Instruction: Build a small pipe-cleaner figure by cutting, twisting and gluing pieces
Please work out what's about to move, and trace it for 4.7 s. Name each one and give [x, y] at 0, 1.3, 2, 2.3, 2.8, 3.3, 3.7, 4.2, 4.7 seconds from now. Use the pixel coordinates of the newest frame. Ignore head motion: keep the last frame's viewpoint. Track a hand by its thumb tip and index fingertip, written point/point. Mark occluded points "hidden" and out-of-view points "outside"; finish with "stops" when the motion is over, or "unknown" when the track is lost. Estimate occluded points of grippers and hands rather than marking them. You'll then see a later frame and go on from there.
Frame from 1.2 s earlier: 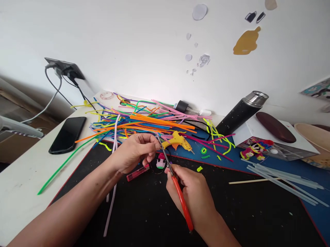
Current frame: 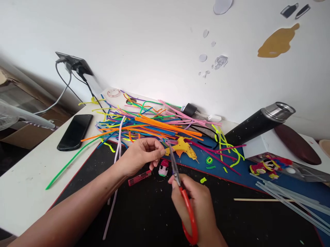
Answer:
scissors with red and yellow handles: [181, 188] [163, 209] [163, 215] stops
tiny thin pipe-cleaner piece: [165, 146] hidden [176, 161] [176, 164] [176, 167] [176, 166] [175, 167] hidden hidden
left hand: [169, 153]/[160, 155] [162, 145]/[155, 147] [178, 166]/[167, 165] [181, 168]/[170, 168] [180, 171]/[175, 172] [180, 171]/[174, 171] [179, 170]/[173, 171] [178, 171]/[171, 173] [178, 172]/[171, 173]
right hand: [175, 182]/[169, 186] [167, 219]/[163, 212] [181, 162]/[178, 163] [178, 166]/[175, 165] [179, 167]/[177, 169] [178, 169]/[176, 169] [178, 169]/[176, 171] [176, 170]/[175, 173] [175, 172]/[176, 178]

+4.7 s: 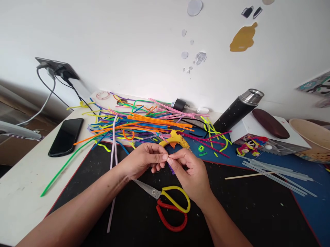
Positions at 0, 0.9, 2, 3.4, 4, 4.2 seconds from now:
right hand: [170, 158]/[171, 164] [169, 158]/[169, 158] [169, 159]/[167, 158] [169, 158]/[166, 158] [171, 158]/[169, 156] [171, 157]/[168, 156]

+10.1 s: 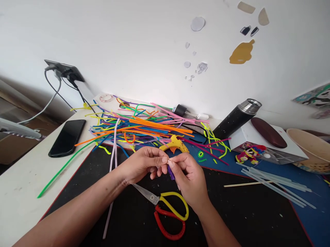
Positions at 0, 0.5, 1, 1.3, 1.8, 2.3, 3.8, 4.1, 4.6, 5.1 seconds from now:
left hand: [171, 159]/[168, 164] [171, 161]/[167, 165] [172, 160]/[169, 164] [172, 159]/[168, 164] [172, 160]/[167, 164] [173, 162]/[167, 163] [134, 145]/[131, 148] [156, 222]/[159, 224] [174, 149]/[169, 146] [175, 149]/[170, 144]
right hand: [171, 161]/[172, 166] [171, 163]/[171, 167] [172, 161]/[172, 164] [172, 160]/[172, 163] [171, 161]/[170, 164] [170, 161]/[170, 164] [176, 157]/[177, 159] [186, 152]/[187, 155] [205, 147]/[205, 149] [211, 148]/[210, 150]

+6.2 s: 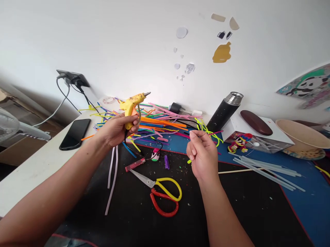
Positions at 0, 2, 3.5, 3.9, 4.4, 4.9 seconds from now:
yellow hot glue gun: [132, 105] [133, 139] [136, 157] stops
tiny thin pipe-cleaner piece: hidden [172, 138] [167, 140] stops
left hand: [142, 118]/[134, 121] [134, 143]/[134, 143] [136, 160]/[128, 160] [136, 159]/[130, 158] [137, 159]/[127, 160] [136, 158]/[127, 160]
right hand: [191, 131]/[192, 135] [172, 138]/[174, 142] [167, 140]/[169, 143] stops

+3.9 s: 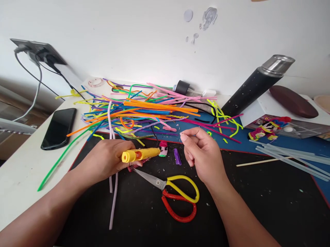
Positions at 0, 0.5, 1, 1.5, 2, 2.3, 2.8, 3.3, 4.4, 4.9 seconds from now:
yellow hot glue gun: [140, 154] [141, 154] [141, 154] [141, 153] [140, 154] [140, 154] [141, 154] [140, 154] outside [168, 121]
left hand: [140, 159]/[131, 157] [141, 158]/[129, 159] [140, 158]/[128, 160] [140, 158]/[129, 158] [141, 157]/[128, 159] [141, 157]/[128, 159] [139, 156]/[126, 159] [137, 156]/[128, 158] [28, 97]/[30, 87] [155, 125]/[169, 114]
right hand: [181, 134]/[183, 138] [181, 134]/[183, 139] [179, 135]/[182, 140] [179, 135]/[181, 140] [178, 136]/[181, 141] [178, 136]/[180, 141] [177, 136]/[180, 141] [176, 136]/[179, 142] [180, 134]/[182, 140] [196, 127]/[196, 132]

